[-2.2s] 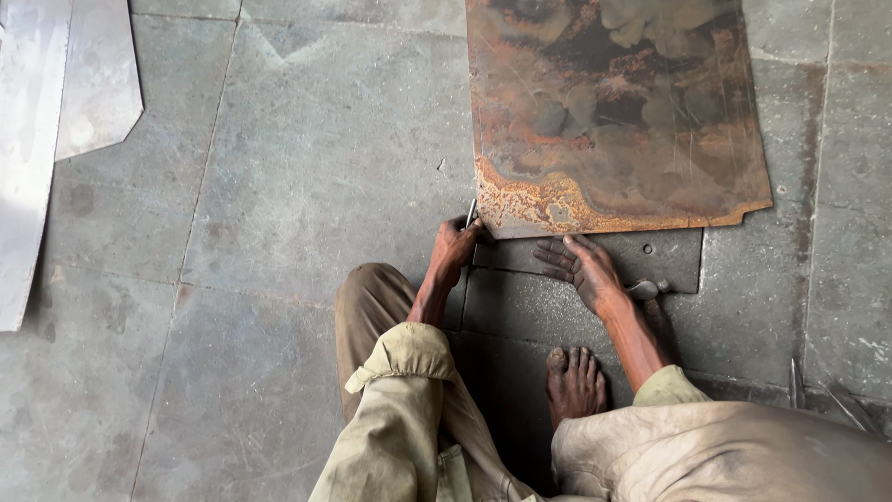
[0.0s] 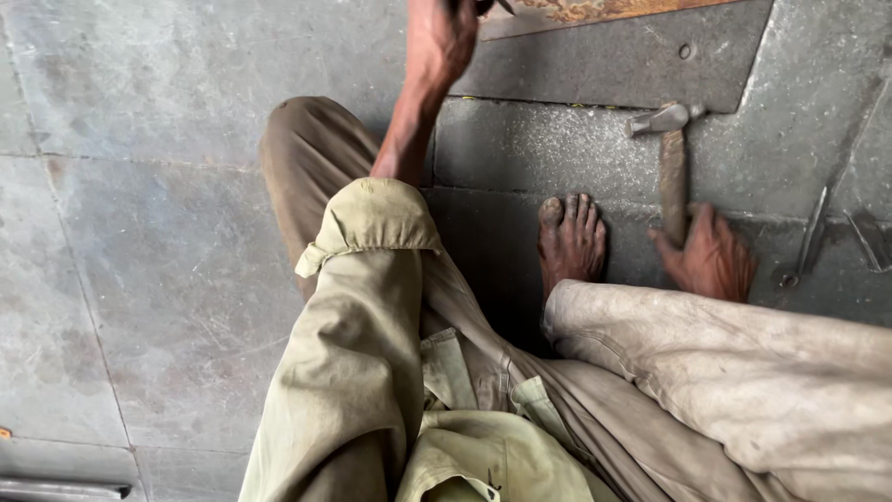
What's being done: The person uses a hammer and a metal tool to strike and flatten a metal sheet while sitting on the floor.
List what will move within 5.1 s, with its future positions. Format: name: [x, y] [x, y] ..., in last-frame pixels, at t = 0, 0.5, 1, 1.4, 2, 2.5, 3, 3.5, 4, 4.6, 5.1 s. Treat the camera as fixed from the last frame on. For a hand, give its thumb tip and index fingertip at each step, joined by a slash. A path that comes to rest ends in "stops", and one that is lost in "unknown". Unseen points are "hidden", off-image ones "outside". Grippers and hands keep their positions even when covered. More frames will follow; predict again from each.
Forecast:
rusty metal sheet: [599, 11] [599, 11] [599, 11] [599, 11] [599, 11] outside outside outside [547, 12] [560, 11] [560, 11]
wooden-handled hammer: [673, 174] [708, 99] [676, 84] [653, 72] [693, 92] [661, 97] [605, 109] [653, 172] [651, 188] [655, 184] [660, 180]
thin pointed metal punch: [503, 7] [513, 3] outside outside [486, 15] [430, 57] [466, 47] [405, 25] [340, 0] [488, 1] [503, 10]
right hand: [650, 232]/[698, 208] [702, 186]/[716, 167] [691, 123]/[715, 88] [691, 134]/[722, 92] [668, 167]/[686, 160] [618, 150]/[637, 128] [622, 161]/[650, 137] [641, 226]/[671, 214] stops

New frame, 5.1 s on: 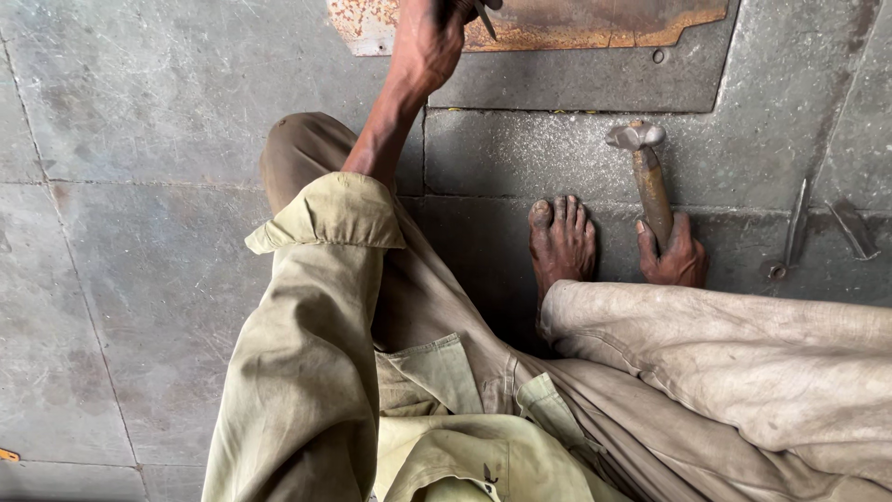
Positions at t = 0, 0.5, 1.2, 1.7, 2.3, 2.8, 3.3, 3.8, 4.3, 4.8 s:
rusty metal sheet: [544, 24] [544, 24] [544, 24] [544, 24] [567, 17] outside outside [445, 31] [451, 41] [474, 22]
wooden-handled hammer: [649, 181] [688, 57] [607, 65] [662, 94] [645, 100] [643, 144] [642, 182] [648, 180] [656, 186] [654, 176]
thin pointed metal punch: [485, 20] [508, 10] [515, 31] outside [476, 51] [372, 89] hidden hidden hidden [468, 10]
left hand: outside [504, 27]/[501, 25] [502, 40]/[515, 34] outside [473, 58]/[445, 54] [417, 64]/[364, 36] outside [245, 2]/[236, 13] [240, 15]/[237, 23] outside/[444, 2]
right hand: [639, 224]/[660, 220] [676, 103]/[703, 80] [655, 121]/[686, 83] [668, 161]/[691, 147] [619, 139]/[637, 119] [642, 197]/[668, 179] [637, 227]/[662, 218] [640, 222]/[664, 218] [646, 224]/[670, 221] [646, 218]/[672, 214]

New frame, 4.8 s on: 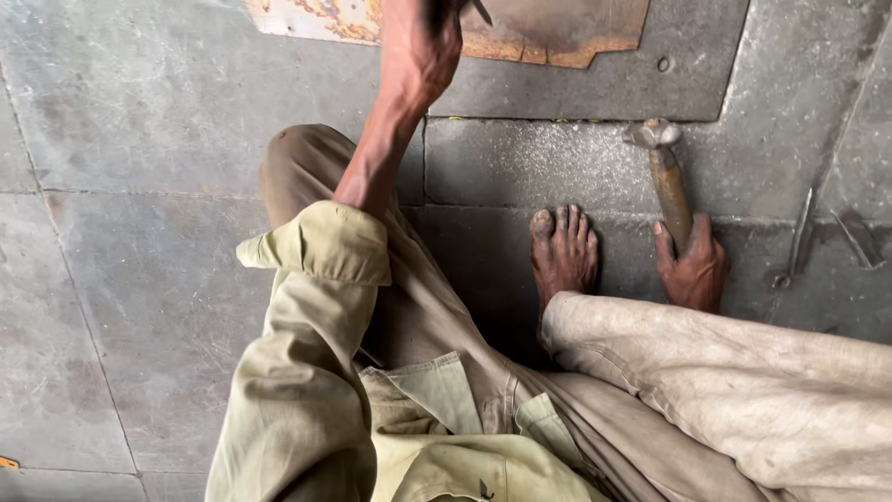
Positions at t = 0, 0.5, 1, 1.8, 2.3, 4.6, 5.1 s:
rusty metal sheet: [481, 28] [481, 28] [481, 28] [481, 28] outside hidden hidden
wooden-handled hammer: [668, 184] [670, 178] [621, 66] [657, 123] [734, 99] [628, 197] [628, 200]
thin pointed metal punch: [481, 13] [488, 27] [515, 31] outside [447, 18] hidden hidden
left hand: outside/[455, 3] [469, 15]/[496, 12] [511, 41]/[513, 35] [533, 9]/outside [482, 12]/[453, 8] unknown
right hand: [658, 227]/[685, 223] [659, 223]/[684, 220] [665, 134]/[701, 117] [651, 202]/[674, 191] [672, 143]/[695, 126] [619, 246]/[629, 249] [617, 245]/[629, 251]

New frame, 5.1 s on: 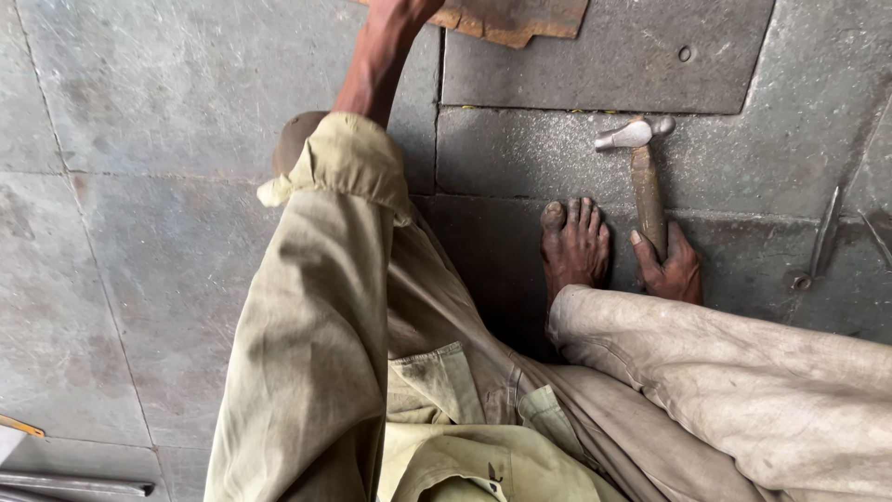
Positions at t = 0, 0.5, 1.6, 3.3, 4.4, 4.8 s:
wooden-handled hammer: [648, 188] [656, 186] [749, 35] [626, 46] [652, 175] [692, 99]
thin pointed metal punch: hidden hidden [550, 23] outside hidden hidden
right hand: [636, 234]/[648, 241] [642, 232]/[655, 237] [752, 134]/[794, 107] [652, 118]/[654, 80] [649, 234]/[667, 193] [705, 182]/[723, 126]

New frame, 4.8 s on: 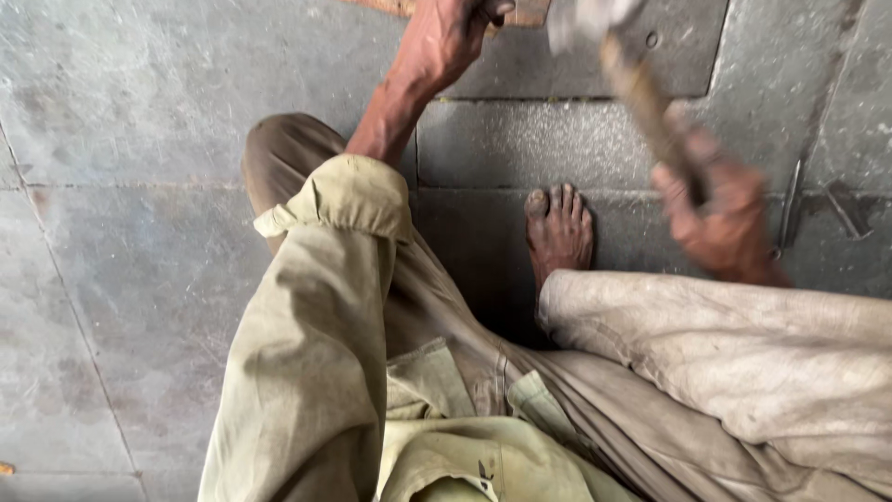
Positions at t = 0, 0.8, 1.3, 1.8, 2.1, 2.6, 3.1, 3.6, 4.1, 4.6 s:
wooden-handled hammer: [641, 98] [665, 124] [607, 86] [605, 87] [655, 92] [721, 199] [721, 199] [667, 245] [682, 232] [862, 207]
thin pointed metal punch: hidden hidden [502, 10] [502, 9] [504, 16] [542, 211] stops
short flat steel chisel: [847, 211] [847, 211] [847, 211] [847, 211] [847, 211] [847, 211] [864, 129] outside outside outside
left hand: outside [520, 6]/[510, 4] [508, 9]/[513, 13] [508, 0]/[509, 9] [503, 34]/[493, 35] [503, 118]/[481, 129] [653, 138]/[672, 92] [541, 5]/outside [543, 25]/[529, 14] [542, 27]/[539, 9]
right hand: [661, 173]/[672, 121] [669, 194]/[684, 139] [628, 150]/[640, 111] [615, 150]/[624, 109] [651, 158]/[671, 112] [811, 227]/[827, 221] [782, 168]/[800, 137] [643, 278]/[679, 275] [567, 256]/[582, 248] [539, 247]/[562, 235]

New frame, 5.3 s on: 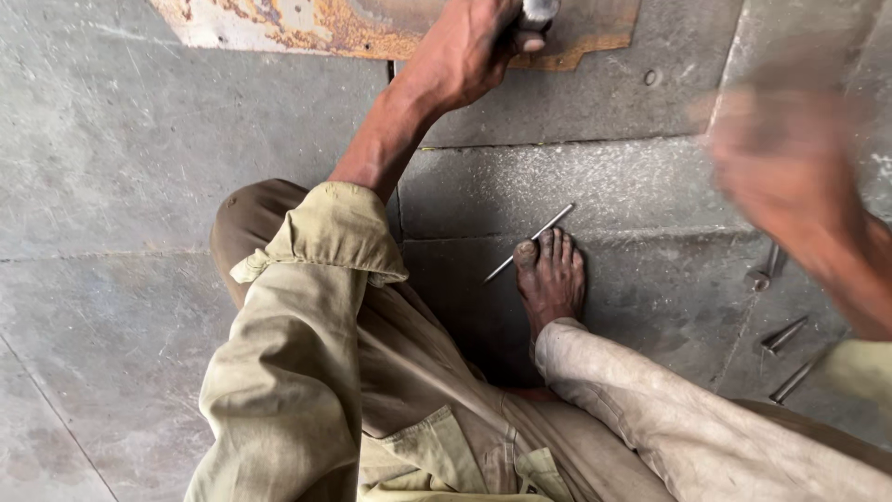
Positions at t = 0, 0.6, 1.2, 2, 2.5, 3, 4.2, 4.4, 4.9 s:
wooden-handled hammer: [780, 84] [792, 90] [768, 153] [682, 83] [659, 131] [641, 102] [587, 133] [610, 242] [678, 330]
short flat steel chisel: [538, 13] [545, 14] [536, 27] [518, 12] [438, 41] [438, 41] [438, 41] [408, 62] [692, 196]
left hand: [535, 50]/[530, 17] [531, 32]/[523, 14] [534, 40]/[525, 28] [509, 28]/[509, 19] [501, 80]/[509, 47] [474, 42]/[483, 32] [493, 195]/[489, 185] [395, 114]/[369, 107] [627, 166]/[614, 119]
right hand: [532, 258]/[546, 234] [552, 235]/[571, 216] [514, 255]/[536, 239] [514, 253]/[538, 230] [661, 185]/[688, 162] [651, 166]/[668, 108] [572, 204]/[578, 178] [623, 277]/[627, 266] [771, 331]/[786, 339]

